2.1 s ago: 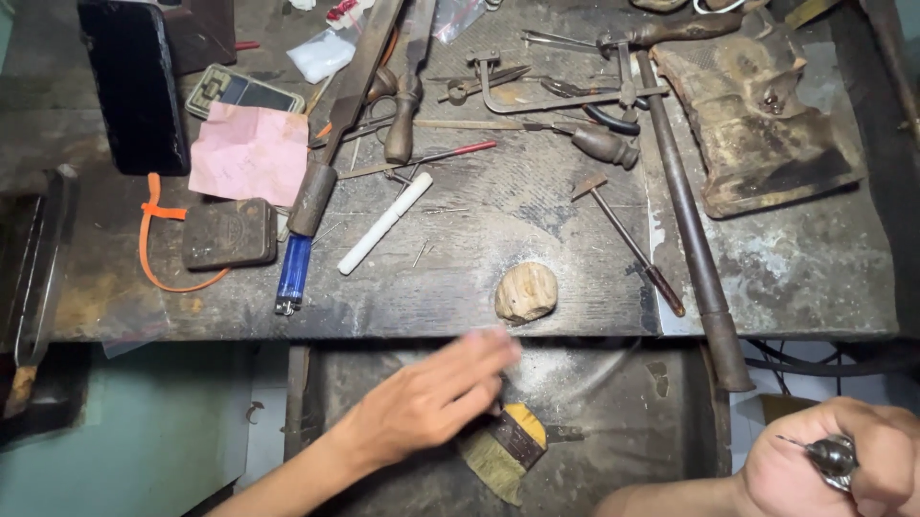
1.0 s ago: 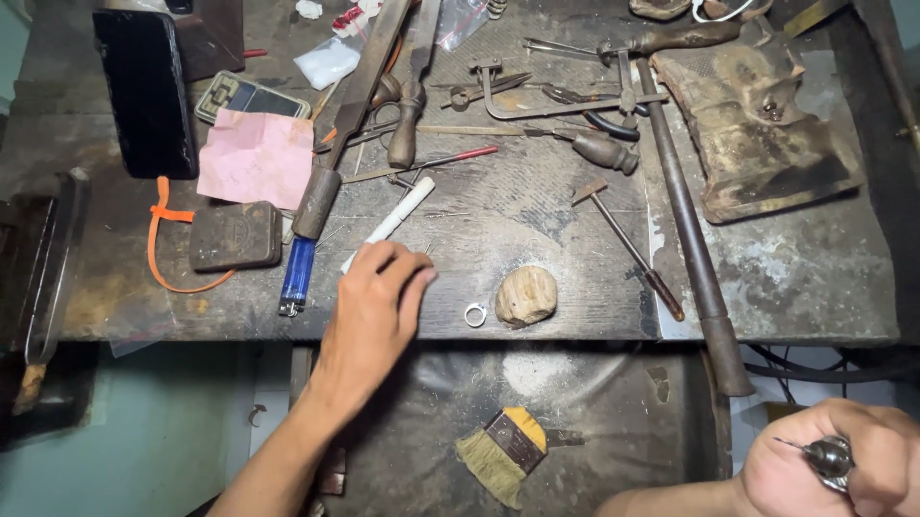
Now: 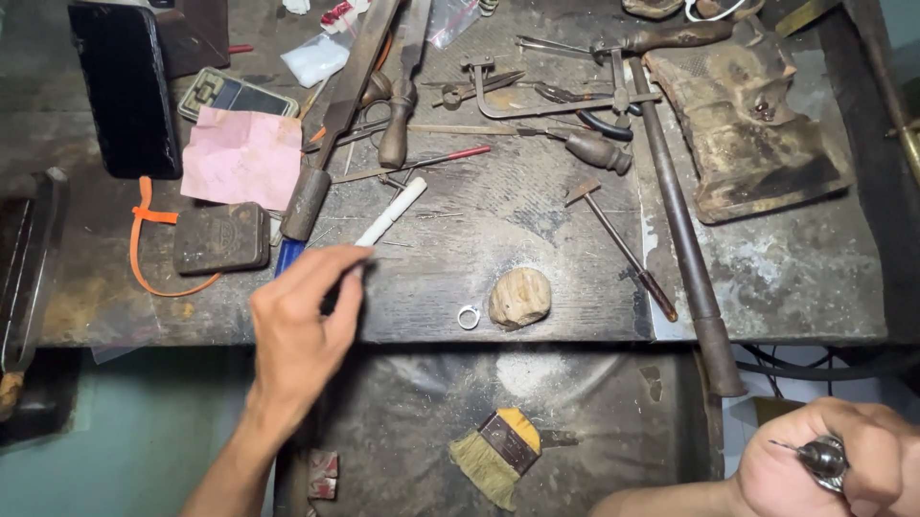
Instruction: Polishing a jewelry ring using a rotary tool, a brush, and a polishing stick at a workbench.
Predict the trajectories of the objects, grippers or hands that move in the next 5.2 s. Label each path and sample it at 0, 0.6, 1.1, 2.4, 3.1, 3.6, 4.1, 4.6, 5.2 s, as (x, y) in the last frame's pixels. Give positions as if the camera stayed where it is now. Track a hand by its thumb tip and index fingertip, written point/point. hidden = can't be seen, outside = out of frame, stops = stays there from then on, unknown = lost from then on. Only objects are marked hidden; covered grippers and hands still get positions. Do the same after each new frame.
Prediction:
silver ring with blue stone: (469, 317) (469, 317) (469, 317) (469, 317) (469, 317) (520, 267) (527, 269) stops
white polishing stick: (381, 224) (381, 224) (381, 224) (525, 317) (406, 247) (369, 232) stops
rotary tool handpiece: (828, 462) (833, 464) (826, 458) (663, 336) (680, 331) (701, 330) (693, 318) stops
left hand: (351, 269)/(368, 252) (424, 336)/(427, 323) (435, 324)/(435, 303) (524, 331)/(526, 319) (421, 260)/(411, 228) (522, 282)/(535, 240) (519, 276)/(538, 261) (515, 282)/(530, 270) (520, 283)/(526, 272)
right hand: (870, 501)/outside (882, 495)/outside (876, 450)/(887, 479) (663, 288)/(650, 335) (693, 288)/(681, 331) (722, 287)/(708, 325) (711, 278)/(699, 316) (709, 277)/(696, 318) (726, 279)/(702, 319)

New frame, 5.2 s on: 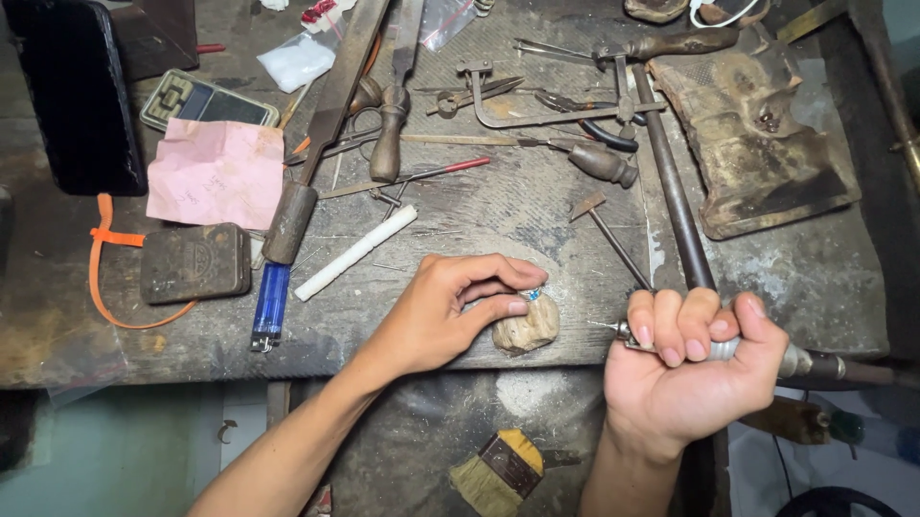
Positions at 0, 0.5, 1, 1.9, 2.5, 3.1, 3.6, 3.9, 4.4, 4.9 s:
rotary tool handpiece: (714, 349) (706, 345) (711, 340) (675, 339) (653, 325) (654, 322) (648, 320) stops
left hand: (524, 307)/(530, 294) (520, 300)/(537, 290) (522, 300)/(540, 289) (527, 296)/(523, 302) (525, 288)/(510, 292) (526, 293)/(530, 294) (526, 289)/(509, 299) stops
right hand: (744, 305)/(721, 349) (740, 301)/(712, 344) (744, 295)/(720, 340) (736, 296)/(664, 326) (683, 275)/(647, 318) (665, 273)/(645, 315) (657, 271)/(639, 310) (657, 270)/(640, 311) (655, 274)/(640, 311) (640, 270)/(637, 310)

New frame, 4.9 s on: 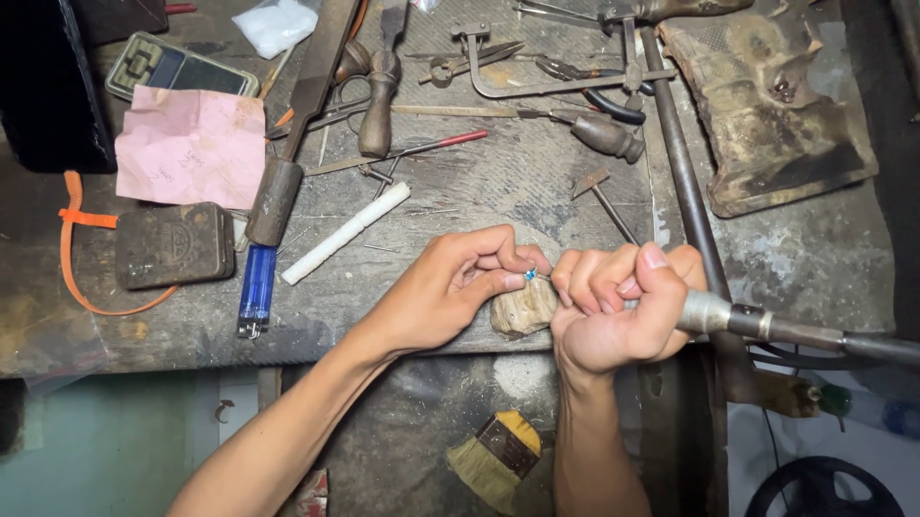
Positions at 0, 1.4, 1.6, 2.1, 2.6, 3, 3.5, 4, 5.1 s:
rotary tool handpiece: (650, 302) (650, 299) (649, 301) (683, 314) (659, 303) (656, 303) (651, 291) (648, 296) (645, 300)
right hand: (646, 254)/(641, 297) (638, 250)/(640, 293) (637, 250)/(639, 294) (676, 266)/(665, 307) (650, 258)/(648, 294) (648, 257)/(644, 296) (637, 243)/(644, 287) (633, 248)/(639, 291) (625, 253)/(634, 292)

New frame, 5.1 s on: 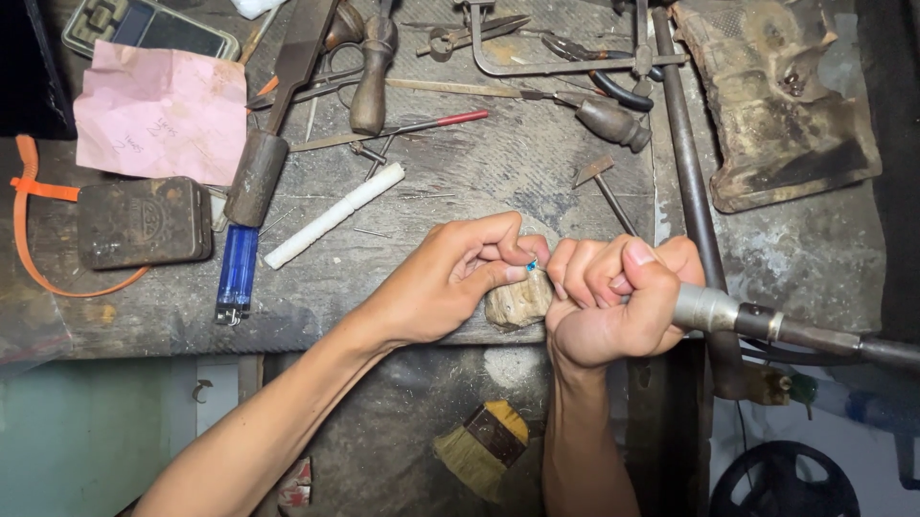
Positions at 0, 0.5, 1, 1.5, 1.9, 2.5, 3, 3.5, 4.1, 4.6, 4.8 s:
silver ring with blue stone: (532, 266) (531, 265) (532, 265) (535, 265) (531, 265) (523, 262) (447, 283) stops
white polishing stick: (335, 215) (335, 215) (335, 215) (335, 215) (335, 215) (335, 215) (335, 215) (335, 215) (343, 204) (512, 351) (510, 347)
rotary tool handpiece: (653, 299) (653, 298) (653, 298) (647, 298) (686, 320) (840, 462) (851, 457) (812, 429) (760, 402) (693, 392) (690, 392)
left hand: (528, 267)/(500, 272) (527, 267)/(499, 272) (528, 265)/(498, 271) (530, 268)/(498, 271) (524, 267)/(499, 271) (522, 279)/(511, 269) (433, 344)/(481, 324) (511, 414)/(526, 386) (344, 220)/(334, 201) (522, 357)/(525, 346) (518, 356)/(522, 345)
right hand: (635, 249)/(641, 290) (633, 249)/(638, 289) (630, 252)/(635, 292) (627, 256)/(627, 294) (678, 278)/(667, 314) (867, 440)/(834, 465) (880, 432)/(838, 460) (842, 402)/(805, 438) (778, 362)/(755, 409) (708, 346)/(688, 390) (700, 351)/(682, 391)

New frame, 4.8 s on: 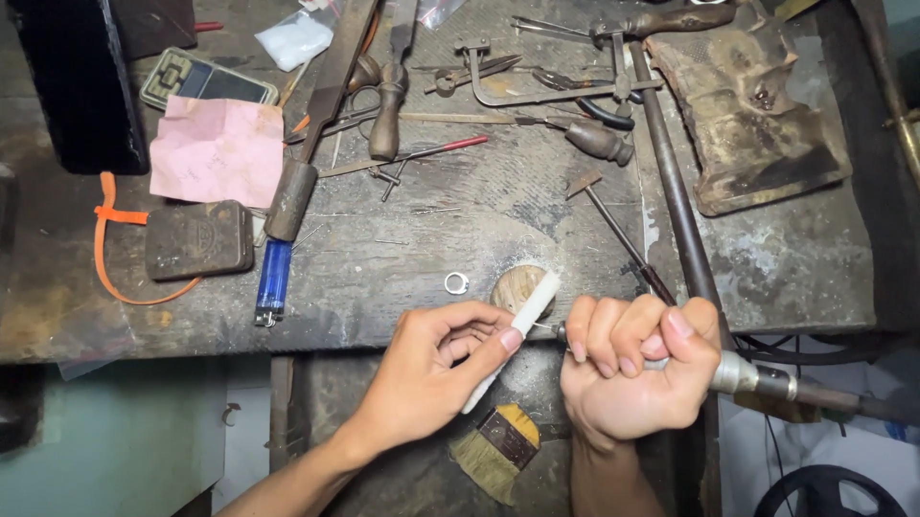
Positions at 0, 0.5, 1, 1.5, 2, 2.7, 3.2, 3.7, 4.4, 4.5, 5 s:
silver ring with blue stone: (456, 283) (456, 283) (527, 264) (529, 266) (526, 263) stops
white polishing stick: (513, 339) (369, 238) (356, 233) stops
rotary tool handpiece: (663, 356) (685, 340) (685, 328) (651, 295) (657, 305) (636, 287) stops
left hand: (517, 339)/(522, 333) (437, 282)/(433, 248) (515, 265)/(544, 246) (522, 267)/(519, 271) (522, 271)/(539, 247) (521, 277)/(514, 226) (517, 276)/(518, 224) (516, 276)/(518, 226) (516, 263)/(516, 252) (516, 263)/(517, 253) (518, 275)/(520, 260)
right hand: (669, 320)/(656, 355) (691, 302)/(676, 340) (693, 289)/(679, 327) (654, 256)/(645, 293) (663, 265)/(654, 302) (643, 253)/(634, 285) (642, 248)/(634, 280) stops

